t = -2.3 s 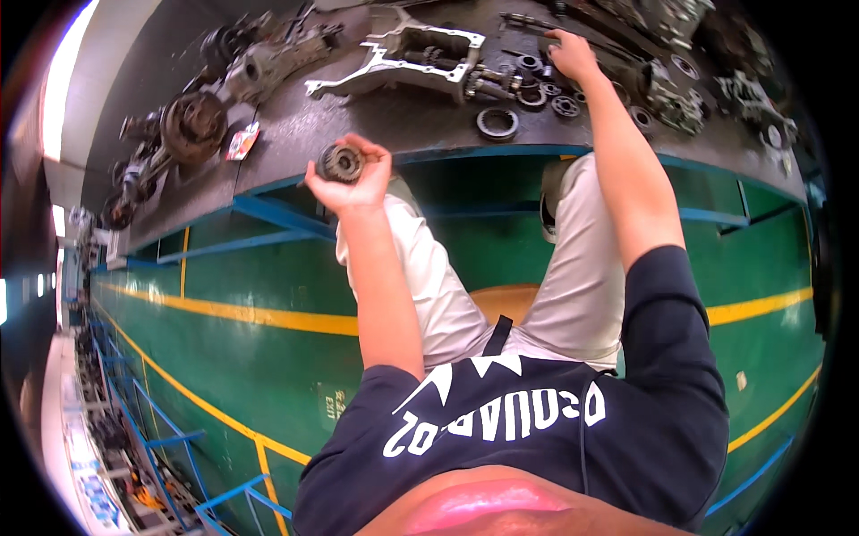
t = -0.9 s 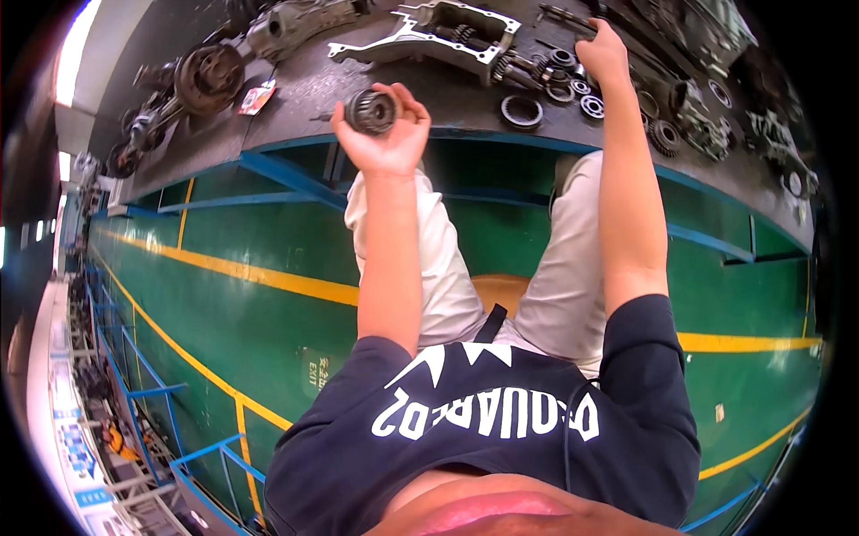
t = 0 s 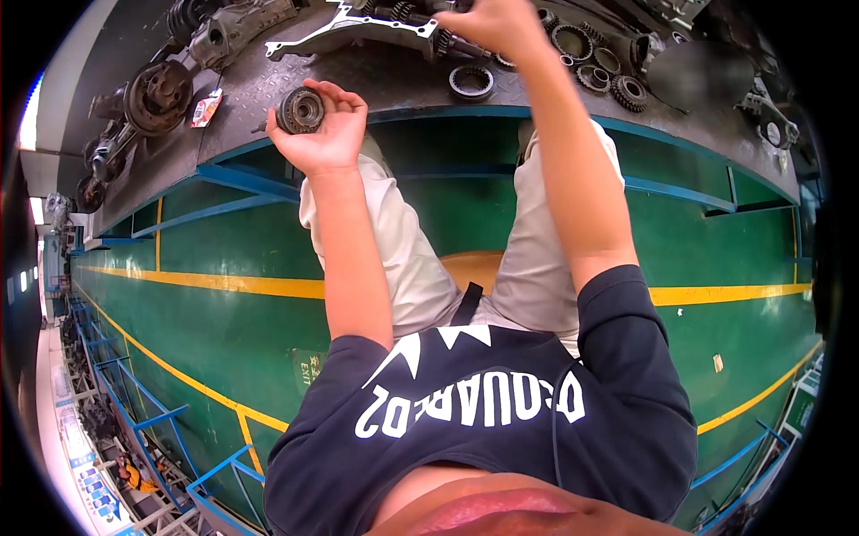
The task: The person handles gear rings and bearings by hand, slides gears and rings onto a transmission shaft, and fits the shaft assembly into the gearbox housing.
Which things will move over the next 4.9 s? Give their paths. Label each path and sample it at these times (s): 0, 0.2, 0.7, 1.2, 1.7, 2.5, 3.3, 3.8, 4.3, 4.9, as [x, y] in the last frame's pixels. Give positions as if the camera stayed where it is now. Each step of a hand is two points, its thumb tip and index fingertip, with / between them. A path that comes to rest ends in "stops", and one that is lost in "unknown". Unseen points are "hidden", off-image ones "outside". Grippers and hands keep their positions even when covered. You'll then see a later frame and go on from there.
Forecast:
steel transmission shaft with gear end: [299, 111] [317, 99] [312, 95] [307, 101] [288, 95] [323, 92] [346, 110] [345, 114] [336, 110] [336, 106]
dark grooved synchronizer ring: [301, 110] [318, 98] [326, 91] [316, 100] [325, 92] [329, 93] [376, 110] [371, 109] [359, 97] [341, 99]
left hand: [268, 112]/[305, 86] [285, 98]/[323, 74] [292, 93]/[338, 71] [280, 98]/[327, 71] [299, 88]/[317, 72] [286, 97]/[338, 70] [302, 77]/[332, 93] [267, 102]/[300, 112] [272, 121]/[295, 122] [282, 112]/[296, 117]
right hand: [447, 13]/outside [548, 11]/outside [329, 107]/[342, 64] [328, 116]/[336, 78] [337, 115]/[341, 81] [326, 118]/[353, 79] [391, 81]/[371, 85] [386, 80]/[372, 75] [387, 77]/[377, 76] [332, 132]/[348, 64]

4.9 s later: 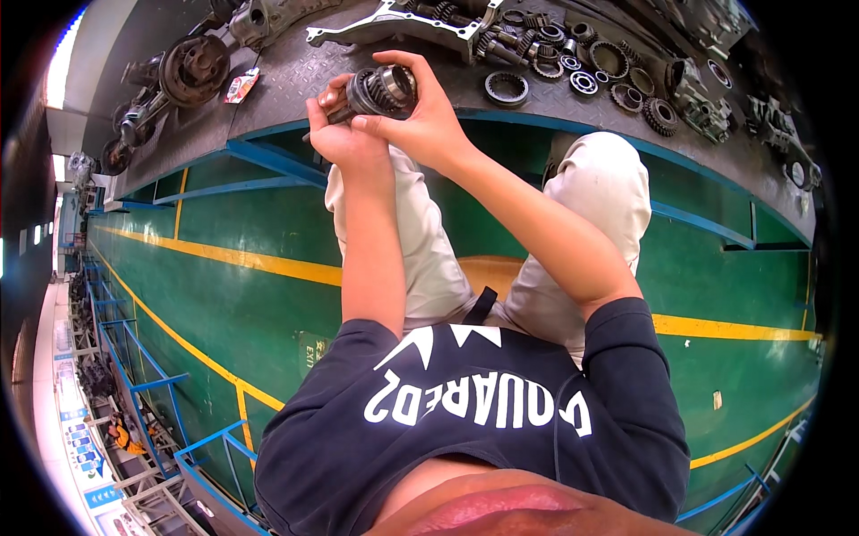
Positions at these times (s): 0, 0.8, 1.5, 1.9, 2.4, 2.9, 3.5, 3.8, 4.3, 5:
steel transmission shaft with gear end: [365, 99] [396, 82] [396, 82] [395, 85] [387, 89] [383, 86] [377, 101] [365, 108] [368, 105] [368, 55]
dark grooved synchronizer ring: [370, 92] [393, 84] [404, 79] [404, 80] [395, 82] [401, 74] [388, 97] [387, 97] [569, 34] [516, 18]
left hand: [311, 100]/[325, 106] [357, 92]/[368, 62] [364, 92]/[370, 68] [364, 93]/[369, 70] [348, 89]/[357, 59] [342, 90]/[351, 56] [334, 101]/[343, 90] [335, 103]/[351, 103] [324, 107]/[335, 117] [368, 24]/[369, 39]
right hand: [360, 124]/[380, 59] [380, 114]/[392, 43] outside [418, 65]/[417, 25] [384, 111]/[380, 50] [403, 104]/[381, 40] [400, 118]/[366, 70] [389, 121]/[362, 69] [565, 52]/[562, 22] [548, 35]/[540, 21]

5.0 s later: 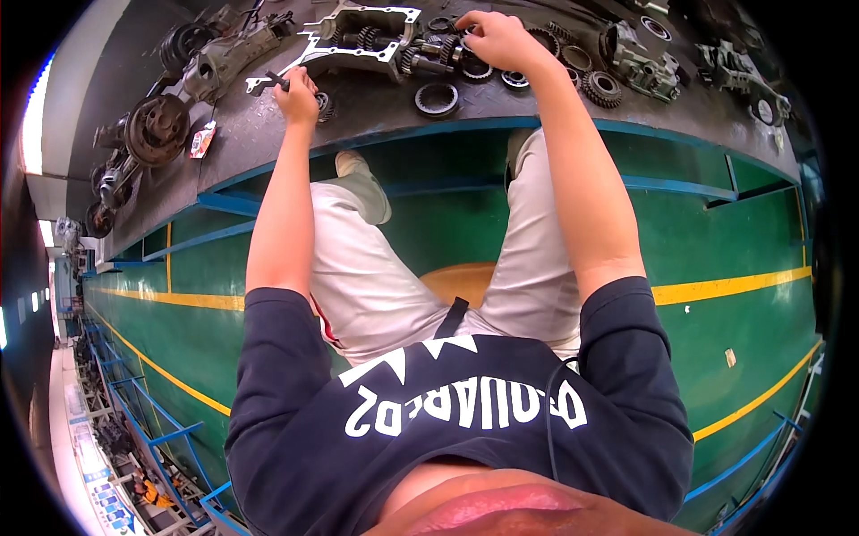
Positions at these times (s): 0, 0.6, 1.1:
steel transmission shaft with gear end: [303, 95] [327, 103] [327, 103]
left hand: [298, 65]/[302, 79] [304, 80]/[283, 80] [275, 88]/[267, 79]
right hand: [469, 36]/[459, 24] [458, 58]/[461, 32] [435, 69]/[454, 57]

